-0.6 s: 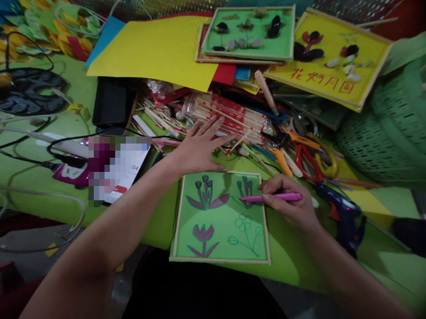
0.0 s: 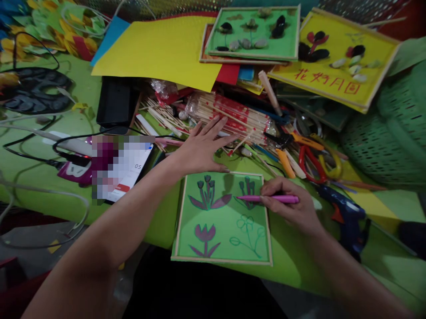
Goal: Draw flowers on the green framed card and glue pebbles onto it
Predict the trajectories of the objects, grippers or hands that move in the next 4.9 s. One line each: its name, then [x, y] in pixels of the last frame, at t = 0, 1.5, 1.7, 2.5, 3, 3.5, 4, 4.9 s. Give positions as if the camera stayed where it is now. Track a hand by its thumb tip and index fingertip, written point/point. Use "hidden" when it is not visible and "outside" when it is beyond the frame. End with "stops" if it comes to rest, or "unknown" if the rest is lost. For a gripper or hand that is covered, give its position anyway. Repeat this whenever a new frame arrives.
pink marker pen: [268, 198] [279, 202] [279, 203] [273, 200] [268, 199] [267, 199] [274, 202] [271, 199]
right hand: [260, 196]/[266, 199] [270, 199]/[274, 201] [270, 199]/[276, 203] [264, 197]/[271, 200] [260, 198]/[267, 200] [260, 197]/[265, 198] [265, 197]/[272, 200] [264, 196]/[270, 198]

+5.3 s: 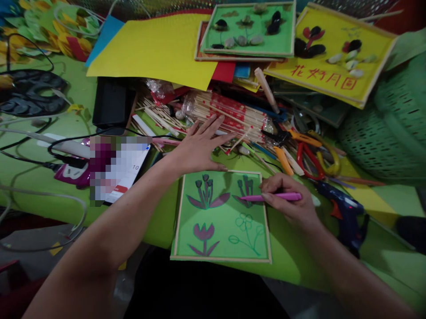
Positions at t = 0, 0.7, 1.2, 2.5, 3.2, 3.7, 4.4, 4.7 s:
pink marker pen: [271, 197] [274, 200] [277, 200] [269, 198] [278, 201] [279, 201] [281, 200] [284, 200]
right hand: [263, 193]/[270, 196] [265, 196]/[271, 199] [268, 196]/[275, 200] [261, 195]/[269, 197] [269, 197]/[275, 201] [269, 197]/[277, 202] [270, 197]/[277, 201] [272, 195]/[279, 199]

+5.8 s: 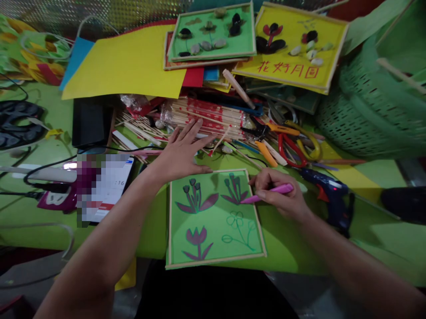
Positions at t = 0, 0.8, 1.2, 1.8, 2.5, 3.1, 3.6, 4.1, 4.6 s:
pink marker pen: [268, 194] [282, 181] [284, 176] [244, 198] [225, 203] [295, 182] [280, 195] [273, 202] [270, 203]
green framed card with flower drawings: [213, 216] [213, 216] [213, 206] [218, 205] [218, 206] [215, 204] stops
right hand: [256, 192]/[265, 196] [276, 174]/[278, 173] [280, 172]/[276, 166] [233, 200]/[235, 194] [216, 205]/[220, 204] [287, 180]/[291, 177] [271, 194]/[276, 193] [265, 202]/[269, 200] [261, 203]/[265, 203]

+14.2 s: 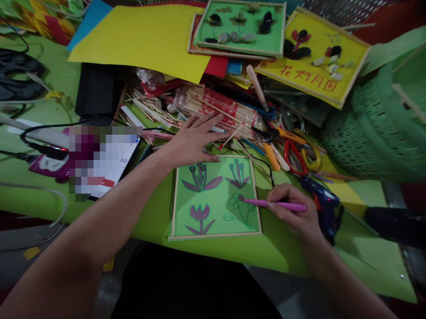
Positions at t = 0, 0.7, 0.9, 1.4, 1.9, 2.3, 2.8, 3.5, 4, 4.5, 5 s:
pink marker pen: [276, 205] [270, 204] stops
right hand: [267, 202]/[270, 202] [263, 204]/[265, 202] [262, 204]/[264, 203] [262, 201]/[265, 200] [261, 203]/[262, 200] stops

